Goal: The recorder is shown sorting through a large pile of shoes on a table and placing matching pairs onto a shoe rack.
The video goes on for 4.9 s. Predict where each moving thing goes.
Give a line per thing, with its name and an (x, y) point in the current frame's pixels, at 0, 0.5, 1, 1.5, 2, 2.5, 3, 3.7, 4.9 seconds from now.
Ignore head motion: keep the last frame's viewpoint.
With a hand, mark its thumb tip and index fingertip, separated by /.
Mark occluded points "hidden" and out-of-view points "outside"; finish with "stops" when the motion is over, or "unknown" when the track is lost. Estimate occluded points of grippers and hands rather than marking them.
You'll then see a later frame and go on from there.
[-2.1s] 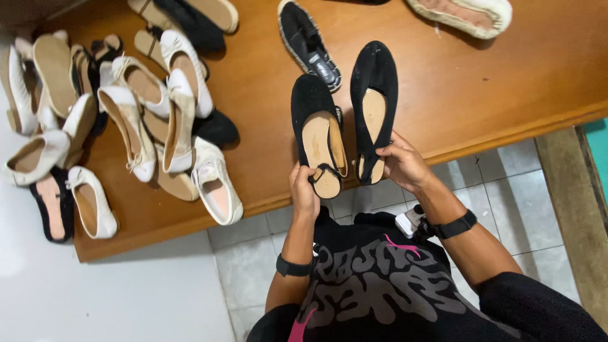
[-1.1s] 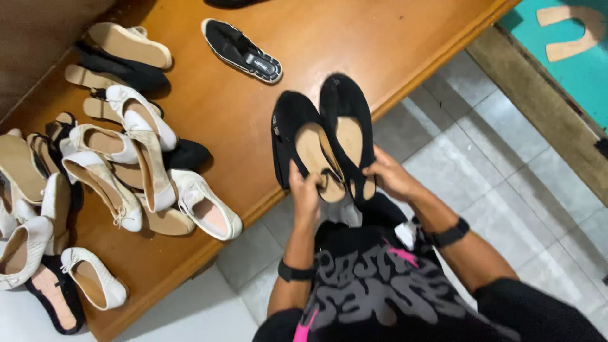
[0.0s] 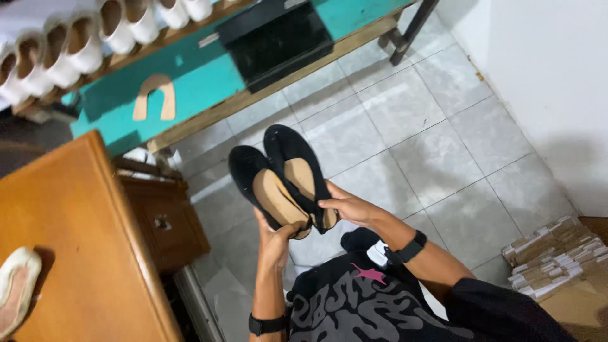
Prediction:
black slingback flat: (267, 190) (379, 89) outside outside outside outside outside outside outside
black slingback flat: (299, 176) (417, 89) outside outside outside outside outside outside outside
left hand: (298, 226)/(267, 191) (382, 147)/(359, 101) (388, 39)/(381, 16) outside outside outside outside outside outside
right hand: (320, 203)/(312, 180) (420, 127)/(418, 104) (423, 25)/(419, 18) outside outside outside outside outside outside

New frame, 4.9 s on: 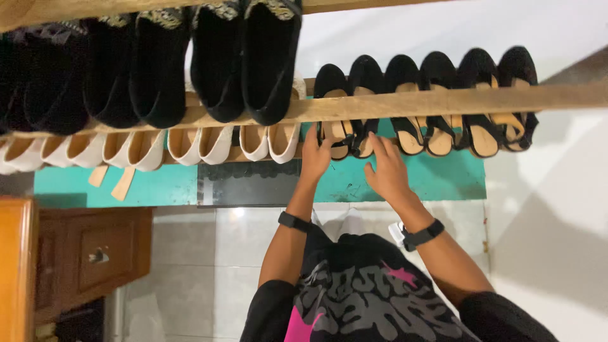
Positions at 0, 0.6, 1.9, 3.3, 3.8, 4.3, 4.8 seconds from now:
black slingback flat: (333, 111) (322, 133) hidden hidden hidden hidden hidden
black slingback flat: (365, 106) (348, 133) hidden hidden hidden hidden hidden
left hand: (329, 137)/(317, 119) (283, 214)/(281, 196) outside outside outside outside outside
right hand: (368, 164)/(372, 133) (361, 180)/(357, 171) outside outside outside outside outside

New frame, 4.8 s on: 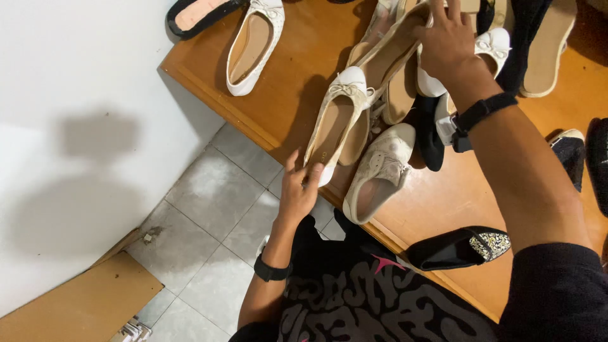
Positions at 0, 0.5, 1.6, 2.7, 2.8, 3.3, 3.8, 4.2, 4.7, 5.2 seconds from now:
cream ballet flat with white toe and bow: (337, 123) (344, 116) (398, 137) (594, 312) (596, 319) (573, 302) (554, 291) (549, 290) (546, 287) (540, 286)
cream ballet flat with white toe and bow: (394, 49) (449, 65) (414, 133) (553, 301) (560, 307) (571, 313) (563, 305) (573, 313) stops
black mule with gold embroidery: (459, 248) (459, 248) (459, 248) (459, 248) (459, 248) (459, 248) (459, 248) (459, 248) (459, 248) (474, 256)
left hand: (326, 173)/(316, 172) (332, 171)/(336, 159) (374, 170)/(367, 135) (534, 320)/(540, 291) (539, 324)/(544, 297) (527, 309)/(536, 288) (517, 304)/(521, 279) (523, 303)/(521, 278) (526, 302)/(523, 279) (488, 300)/(506, 280)
right hand: (430, 49)/(413, 32) (482, 78)/(487, 64) (414, 161)/(445, 153) (543, 335)/(558, 323) (548, 341)/(560, 328) outside/(568, 334) (550, 332)/(559, 325) (554, 330)/(566, 329) (545, 330)/(563, 322) (550, 326)/(560, 321)

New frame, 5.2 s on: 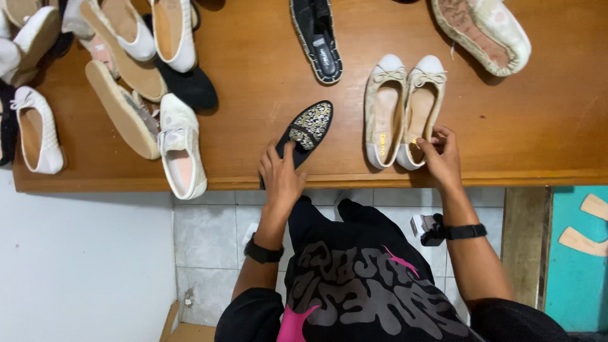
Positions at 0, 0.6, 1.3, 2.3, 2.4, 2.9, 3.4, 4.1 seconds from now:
cream ballet flat with white toe and bow: (421, 111) (417, 113) (351, 125) (351, 125) (351, 125) (351, 125) hidden hidden
black mule with gold embroidery: (301, 138) (279, 83) (299, 85) stops
white lace-up shoe: (181, 145) (181, 145) (183, 149) (236, 94) (236, 94) (236, 94) (251, 90) (227, 76)
left hand: (305, 168)/(291, 141) (278, 132)/(273, 119) (171, 187)/(162, 180) (196, 142)/(186, 129) (183, 143)/(174, 130) (78, 159)/(79, 154) (55, 165)/(48, 162) (32, 134)/(37, 130)
right hand: (419, 142)/(433, 128) (432, 142)/(442, 141) (239, 127)/(236, 120) (244, 135)/(244, 125) (243, 132)/(245, 123) (207, 120)/(207, 107) (232, 142)/(226, 135) (200, 130)/(202, 118)

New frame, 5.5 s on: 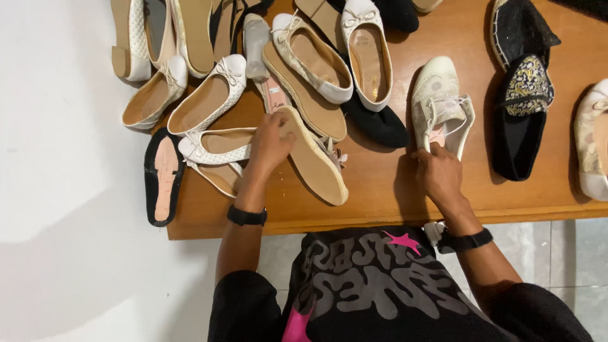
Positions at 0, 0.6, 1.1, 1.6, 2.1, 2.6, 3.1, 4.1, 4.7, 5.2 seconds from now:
white lace-up shoe: (441, 106) (439, 108) (440, 111) (438, 116) (463, 120) (466, 126) (460, 126) stops
cream ballet flat with white toe and bow: (194, 34) (194, 34) (194, 34) (194, 34) (194, 34) (194, 34) (194, 34) (191, 11) (230, 51) (260, 84)
left hand: (292, 134)/(285, 120) (310, 169)/(299, 137) (343, 163)/(338, 139) (346, 178)/(341, 150) (350, 184)/(340, 149) (350, 177)/(341, 146) (350, 177)/(338, 144) (212, 186)/(210, 165) (237, 171)/(242, 153) (258, 172)/(263, 161)
right hand: (422, 160)/(414, 156) (420, 160)/(415, 157) (419, 164)/(413, 160) (431, 183)/(416, 163) (456, 181)/(446, 161) (487, 186)/(483, 175) (479, 116)/(470, 107) (184, 42)/(210, 13) (234, 47)/(236, 54) (290, 101)/(287, 85)

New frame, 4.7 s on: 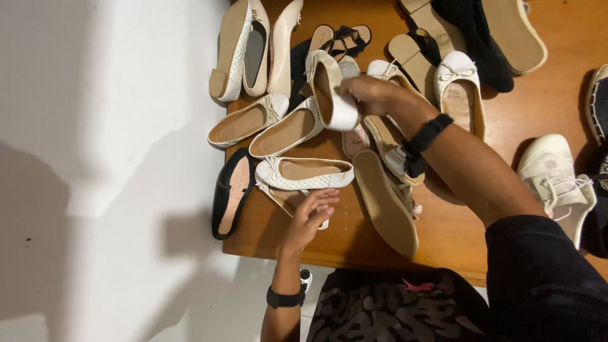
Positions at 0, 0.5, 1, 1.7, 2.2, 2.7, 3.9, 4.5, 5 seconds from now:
white lace-up shoe: (558, 188) (558, 188) (558, 188) (558, 188) (558, 188) (558, 188) (512, 211) (512, 208) (518, 206)
white lace-up shoe: hidden hidden hidden hidden hidden outside outside (587, 217) (596, 216)
cream ballet flat with white toe and bow: (330, 90) (349, 124) stops
left hand: (331, 209)/(335, 191) (341, 209)/(346, 199) (387, 216)/(387, 206) (490, 227)/(483, 216) (569, 236)/(563, 226) (571, 237)/(561, 227) (511, 245)/(496, 220) (518, 251)/(501, 217) (523, 253)/(510, 214)
right hand: (340, 90)/(337, 95) (396, 151)/(392, 134) (541, 226)/(546, 207) outside outside outside outside (573, 275)/(583, 262) (581, 273)/(594, 265)

